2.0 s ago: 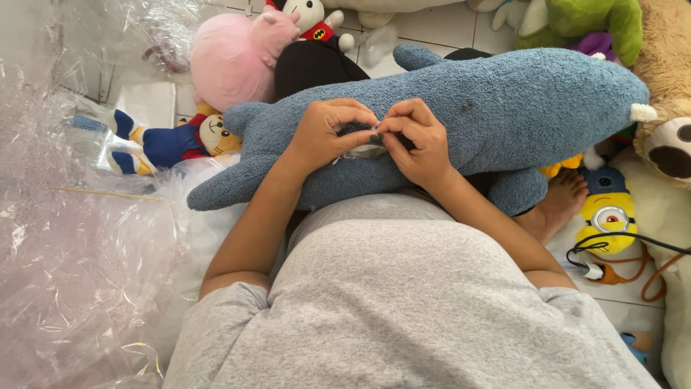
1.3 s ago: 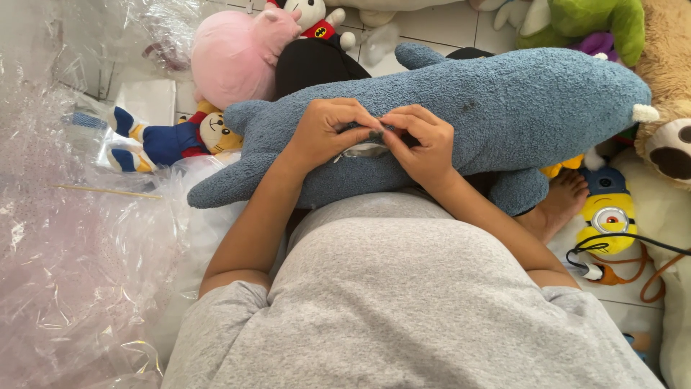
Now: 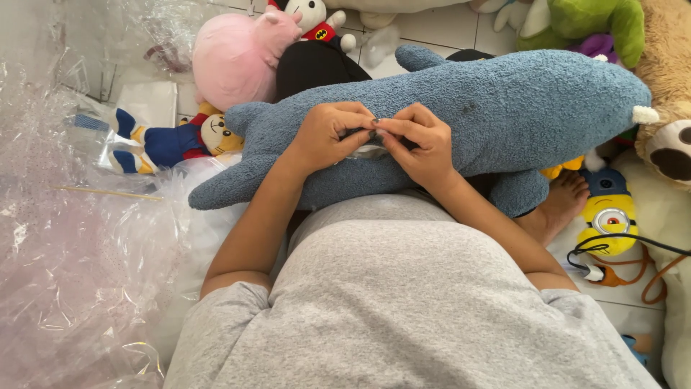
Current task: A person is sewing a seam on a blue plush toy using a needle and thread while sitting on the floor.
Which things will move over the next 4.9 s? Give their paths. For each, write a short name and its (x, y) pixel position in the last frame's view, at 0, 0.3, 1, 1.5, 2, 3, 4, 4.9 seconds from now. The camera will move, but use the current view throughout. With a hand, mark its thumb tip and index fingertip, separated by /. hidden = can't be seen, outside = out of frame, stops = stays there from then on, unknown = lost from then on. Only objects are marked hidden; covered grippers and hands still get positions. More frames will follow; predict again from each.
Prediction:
tuft of white stuffing: (375, 124) (367, 125) hidden hidden (376, 119) (381, 120) (393, 116) (396, 119)
left hand: (374, 131)/(383, 131) (373, 120)/(380, 114) (355, 108)/(366, 78) (341, 117)/(355, 122) (383, 123)/(380, 113) (363, 122)/(366, 123) (359, 106)/(368, 122) (350, 98)/(353, 96)
right hand: (382, 129)/(379, 124) (379, 136)/(382, 134) (377, 123)/(373, 116) (369, 151)/(376, 142) (379, 129)/(382, 111) (381, 130)/(384, 110) (396, 115)/(401, 115) (401, 119)/(401, 124)

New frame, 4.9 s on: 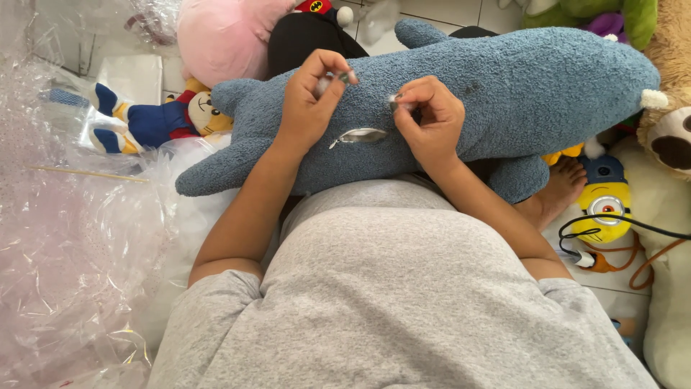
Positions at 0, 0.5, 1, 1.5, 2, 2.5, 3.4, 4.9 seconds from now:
tuft of white stuffing: (393, 100) (388, 97) (379, 100) (373, 95) (376, 101) (376, 108) (374, 107) (375, 101)
left hand: (345, 76)/(348, 74) (353, 85)/(352, 92) (379, 103)/(381, 96) (366, 94)/(370, 93) (371, 104)/(375, 98) (375, 112)/(374, 102) (372, 107)/(378, 108) (373, 103)/(375, 101)
right hand: (398, 101)/(399, 107) (389, 98)/(394, 99) (385, 101)/(389, 85) (384, 101)/(385, 87) (377, 105)/(377, 106) (374, 107)/(379, 107) (375, 109)/(377, 106) (381, 101)/(379, 103)

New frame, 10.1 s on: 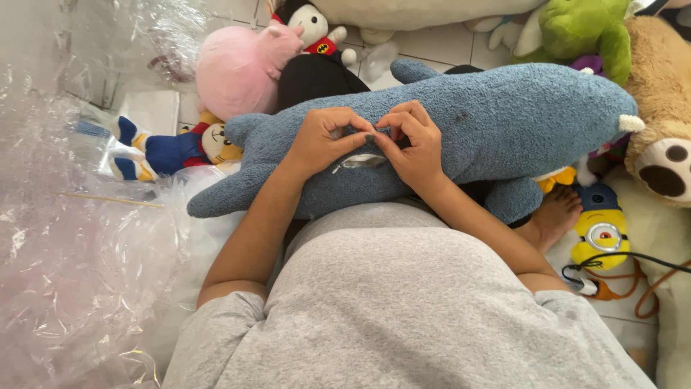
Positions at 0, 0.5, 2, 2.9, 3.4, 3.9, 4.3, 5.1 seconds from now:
tuft of white stuffing: (374, 132) (373, 130) (375, 132) hidden hidden hidden (362, 114) (362, 120)
left hand: (371, 135)/(375, 129) (372, 130)/(374, 127) (377, 138)/(379, 125) (348, 106)/(357, 111) (351, 111)/(354, 103) (332, 122)/(347, 124) (353, 117)/(353, 112) (363, 124)/(356, 117)
right hand: (372, 130)/(379, 125) (374, 135)/(374, 124) (383, 129)/(380, 133) (384, 156)/(384, 156) (370, 152)/(369, 126) (368, 163)/(371, 139) (356, 126)/(354, 96) (368, 123)/(368, 117)

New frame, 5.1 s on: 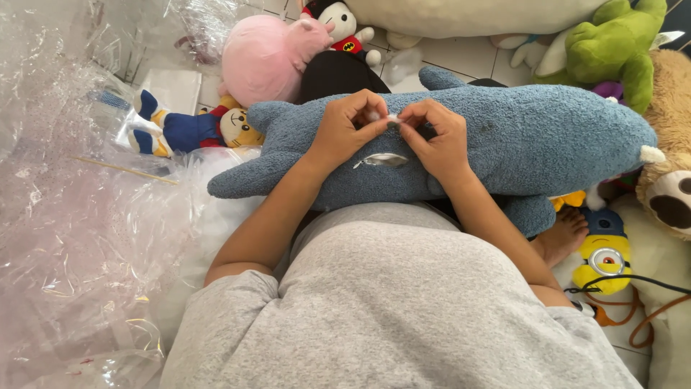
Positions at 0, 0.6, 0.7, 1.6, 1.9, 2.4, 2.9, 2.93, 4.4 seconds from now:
left hand: (393, 123)/(386, 115) (377, 118)/(385, 123) (370, 112)/(379, 123) (397, 129)/(398, 114) (398, 128)/(399, 120) (390, 120)/(393, 113) (394, 126)/(394, 101) (394, 126)/(394, 103) (391, 124)/(394, 120)

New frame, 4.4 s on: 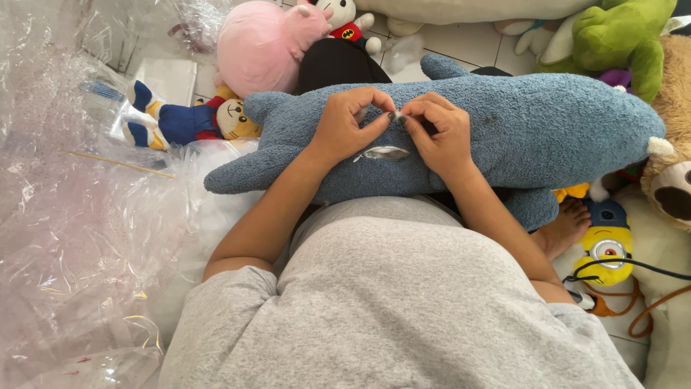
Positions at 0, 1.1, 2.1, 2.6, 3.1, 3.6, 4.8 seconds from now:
left hand: (391, 115)/(394, 111) (398, 116)/(402, 115) (394, 115)/(397, 110) (394, 116)/(397, 113) (396, 116)/(398, 113) (394, 119)/(397, 89) (399, 117)/(403, 121)

